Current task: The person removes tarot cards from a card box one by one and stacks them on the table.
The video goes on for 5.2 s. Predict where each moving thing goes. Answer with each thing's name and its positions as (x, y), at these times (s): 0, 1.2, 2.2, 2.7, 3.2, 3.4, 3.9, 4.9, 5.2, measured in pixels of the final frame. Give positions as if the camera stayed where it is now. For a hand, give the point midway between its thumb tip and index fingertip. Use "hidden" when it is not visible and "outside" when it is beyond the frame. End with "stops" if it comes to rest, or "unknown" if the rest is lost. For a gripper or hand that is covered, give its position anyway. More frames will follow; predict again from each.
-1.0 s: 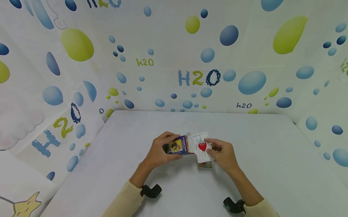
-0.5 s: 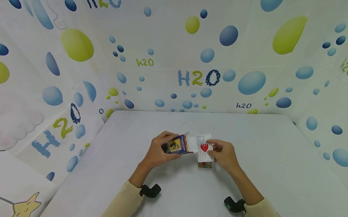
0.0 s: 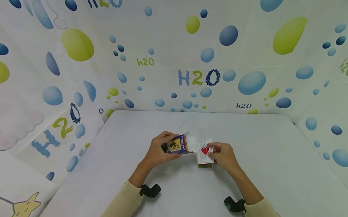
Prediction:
tarot card with red heart: (205, 151) (204, 155) (204, 156) (205, 156) (206, 156) (205, 155) (203, 163) stops
left hand: (176, 145) (176, 145) (176, 145) (177, 145) (176, 145) (176, 145) (176, 145) (179, 148) (181, 150)
right hand: (203, 150) (202, 155) (201, 156) (201, 155) (201, 155) (200, 155) (200, 160) (200, 148) (200, 145)

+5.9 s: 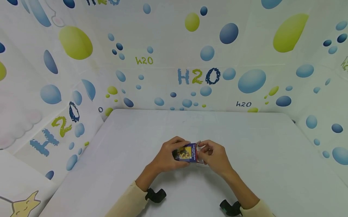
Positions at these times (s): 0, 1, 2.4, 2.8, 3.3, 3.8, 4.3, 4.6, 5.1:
blue tarot card box: (185, 153) (185, 154) (179, 150) (176, 146) (174, 144) (175, 143) (176, 144) (176, 144) (177, 146)
tarot card with black-cloaked figure and yellow cups: hidden (199, 155) (197, 151) (197, 147) (198, 146) (198, 145) (198, 145) (198, 145) (198, 149)
left hand: (187, 154) (187, 154) (182, 151) (177, 147) (175, 144) (176, 143) (177, 144) (178, 144) (178, 147)
right hand: (194, 150) (195, 152) (196, 146) (198, 145) (199, 145) (201, 145) (200, 146) (200, 146) (195, 150)

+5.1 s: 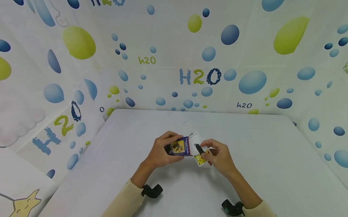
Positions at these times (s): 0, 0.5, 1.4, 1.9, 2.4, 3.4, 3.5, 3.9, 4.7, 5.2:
blue tarot card box: (178, 146) (179, 149) (178, 147) (175, 146) (174, 144) stops
tarot card with black-cloaked figure and yellow cups: (199, 149) (201, 154) (202, 152) (205, 150) (207, 150) (206, 155) stops
left hand: (179, 147) (181, 150) (180, 148) (176, 146) (174, 144) stops
right hand: (197, 150) (199, 152) (200, 149) (203, 148) (205, 148) (202, 153) stops

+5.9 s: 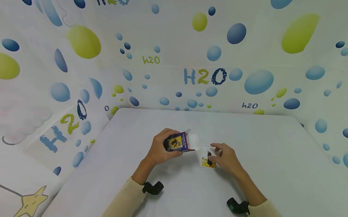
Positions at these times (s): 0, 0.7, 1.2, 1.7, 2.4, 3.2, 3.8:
blue tarot card box: (176, 142) (176, 142) (176, 142) (177, 143) (179, 144) (183, 148) (188, 154)
tarot card with black-cloaked figure and yellow cups: (208, 157) (207, 157) (207, 158) (206, 159) (205, 168) stops
left hand: (177, 142) (177, 142) (177, 142) (177, 142) (180, 145) (184, 149) (189, 155)
right hand: (205, 150) (199, 163) (199, 164) (198, 164) (197, 153) (201, 147) (197, 153)

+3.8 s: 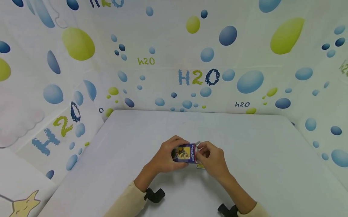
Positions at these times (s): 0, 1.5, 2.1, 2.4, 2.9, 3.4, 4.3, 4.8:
blue tarot card box: (184, 153) (181, 153) (176, 149) (175, 148) (174, 146) (173, 145) (177, 147) (179, 149)
left hand: (185, 154) (182, 154) (178, 149) (177, 148) (175, 146) (174, 145) (178, 148) (180, 149)
right hand: (193, 152) (193, 150) (195, 146) (197, 146) (199, 147) (200, 148) (196, 151) (197, 151)

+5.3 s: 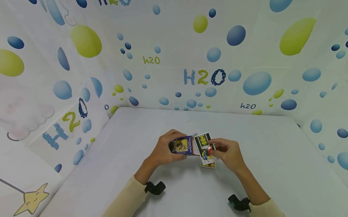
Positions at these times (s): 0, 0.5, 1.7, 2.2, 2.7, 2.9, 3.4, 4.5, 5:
blue tarot card box: (182, 145) (178, 143) (175, 140) (176, 140) (176, 140) (176, 140) (176, 141) (187, 151) (190, 154)
tarot card with colorful figures on black: (206, 149) (211, 146) (206, 155) (206, 156) (206, 156) (206, 156) (203, 163) stops
left hand: (183, 146) (179, 143) (176, 141) (177, 140) (177, 141) (177, 141) (177, 141) (189, 152) (190, 155)
right hand: (205, 147) (209, 145) (205, 154) (204, 156) (203, 156) (203, 156) (203, 152) (198, 148) (199, 150)

